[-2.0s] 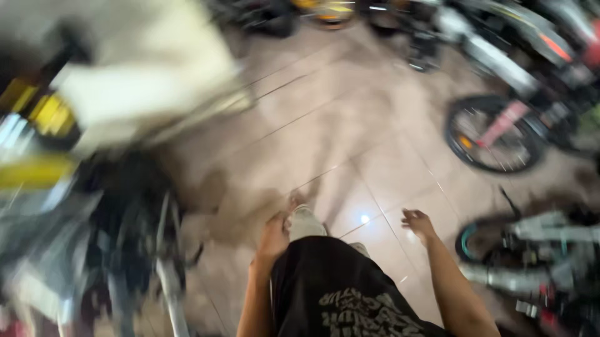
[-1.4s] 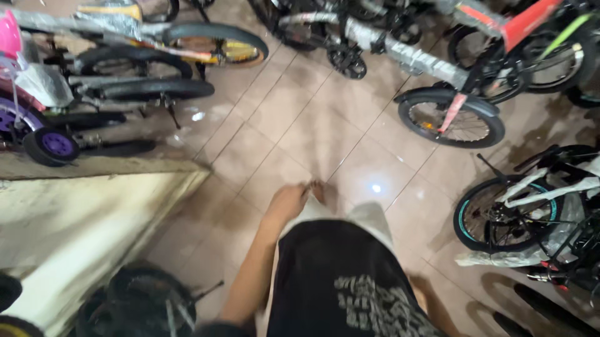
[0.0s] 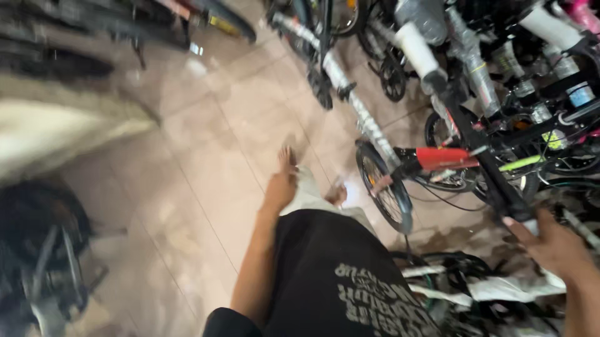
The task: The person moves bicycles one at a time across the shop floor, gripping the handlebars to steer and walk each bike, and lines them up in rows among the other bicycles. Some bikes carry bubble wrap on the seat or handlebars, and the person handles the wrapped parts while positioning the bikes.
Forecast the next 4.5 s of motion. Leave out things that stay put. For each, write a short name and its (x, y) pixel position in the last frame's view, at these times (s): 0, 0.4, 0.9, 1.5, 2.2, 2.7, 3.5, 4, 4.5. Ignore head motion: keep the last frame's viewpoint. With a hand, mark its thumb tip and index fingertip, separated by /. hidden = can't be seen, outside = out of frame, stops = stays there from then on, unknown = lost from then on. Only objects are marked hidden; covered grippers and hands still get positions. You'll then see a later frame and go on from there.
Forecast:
silver folding bicycle with pink fork and red tag: (352, 98) (356, 103) (361, 115) (352, 111) (320, 131) (333, 136) (344, 117) (336, 120) (301, 135)
left hand: (295, 175)/(288, 150) (326, 231)/(327, 231) (367, 213)/(367, 209) (454, 198)/(430, 202) (402, 297)/(389, 291) (455, 299)/(439, 292) (428, 185)/(421, 200) (422, 195)/(419, 201) (358, 245)/(365, 240)
right hand: (507, 228)/(524, 226) (510, 211)/(511, 210) (481, 218)/(464, 216) (436, 213)/(419, 214) (430, 232)/(406, 232) (310, 103)/(292, 90) (349, 58)/(340, 39) (340, 66)/(346, 44) (302, 98)/(312, 76)

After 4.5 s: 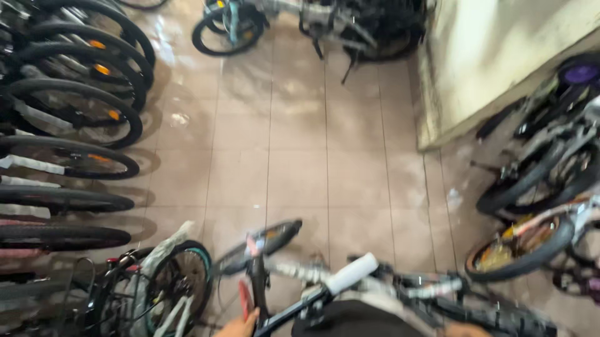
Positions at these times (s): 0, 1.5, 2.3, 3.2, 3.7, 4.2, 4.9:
silver folding bicycle with pink fork and red tag: (370, 284) (304, 67) (294, 34) outside outside outside outside
light blue folding bicycle with white wrapped grips: (314, 11) (314, 11) (314, 11) (314, 11) (314, 11) outside outside
left hand: (265, 305)/(260, 310) (225, 65)/(211, 86) (228, 23)/(220, 44) (240, 2)/(227, 23) (232, 9)/(215, 27) outside outside
right hand: (425, 320)/outside (357, 90)/(368, 92) (354, 48)/(365, 48) outside outside outside outside

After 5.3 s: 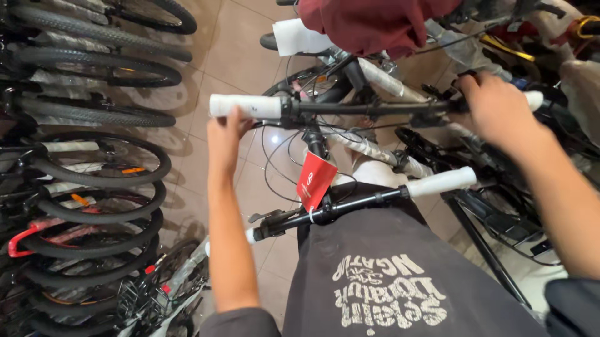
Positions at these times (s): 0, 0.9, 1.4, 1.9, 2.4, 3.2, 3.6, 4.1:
silver folding bicycle with pink fork and red tag: (394, 159) (401, 153) (409, 161) (370, 147) (370, 147) hidden hidden hidden
light blue folding bicycle with white wrapped grips: (405, 93) (435, 132) (435, 132) (435, 132) (435, 132) hidden hidden hidden
left hand: (234, 108)/(241, 109) (246, 184)/(217, 199) (234, 169)/(207, 181) (233, 228)/(227, 211) (302, 301)/(281, 290) outside outside outside
right hand: (454, 115)/(466, 82) (410, 205)/(428, 187) (397, 208)/(417, 189) (348, 231)/(350, 215) (303, 285)/(306, 283) outside outside outside

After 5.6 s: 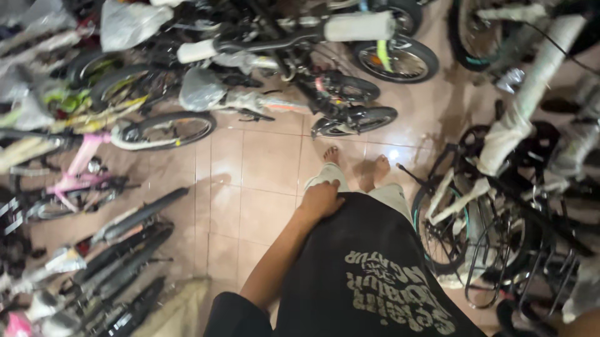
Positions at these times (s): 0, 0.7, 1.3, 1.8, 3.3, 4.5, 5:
white folding bicycle with teal rims and rear rack: (506, 136) (487, 135) (483, 143) (472, 172) (400, 241) (337, 290) (306, 319)
left hand: (343, 200)/(335, 186) (347, 184)/(339, 177) (349, 186)/(343, 174) (378, 178)/(378, 162) (372, 152)/(387, 146) (341, 268)/(355, 243) outside/(345, 336)
right hand: (570, 229)/(587, 236) (566, 215)/(596, 223) (547, 246)/(576, 250) (498, 290)/(523, 295) (349, 336)/outside outside outside

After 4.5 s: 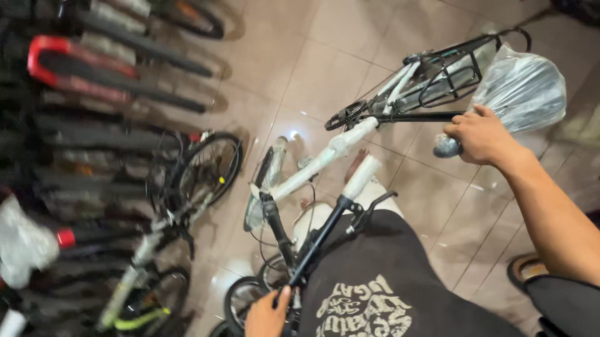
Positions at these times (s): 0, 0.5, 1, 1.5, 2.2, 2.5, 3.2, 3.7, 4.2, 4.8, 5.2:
white folding bicycle with teal rims and rear rack: (342, 142) (395, 108) (427, 70) (445, 34) outside outside outside outside outside outside outside
left hand: (288, 290)/(275, 292) (320, 218)/(301, 226) (364, 86)/(335, 114) outside/(382, 10) outside outside outside outside outside outside outside
right hand: (467, 147)/(452, 136) (565, 114)/(547, 96) outside outside outside outside outside outside outside outside outside

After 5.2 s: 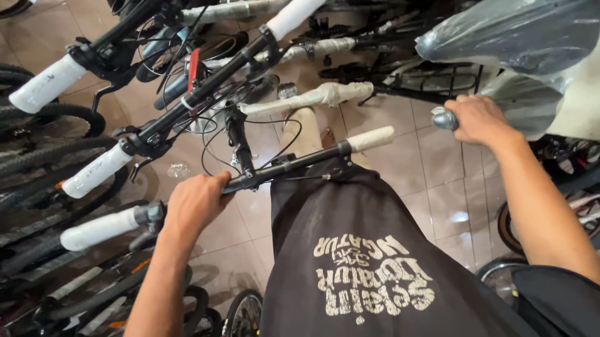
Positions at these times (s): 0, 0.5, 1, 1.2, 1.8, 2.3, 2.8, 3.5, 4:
grey folding bicycle with lime fork and bubble-wrapped seat: (244, 316) (244, 316) (244, 316) (244, 316) (244, 316) (244, 316) (244, 316) outside outside
left hand: (233, 191)/(224, 187) (231, 196)/(217, 191) (251, 206)/(242, 175) (263, 212)/(266, 191) (305, 334)/(314, 334) outside outside outside outside
right hand: (460, 129)/(451, 112) (449, 133)/(448, 114) (424, 183)/(449, 165) (365, 227)/(382, 215) (288, 309)/(295, 305) outside outside outside outside

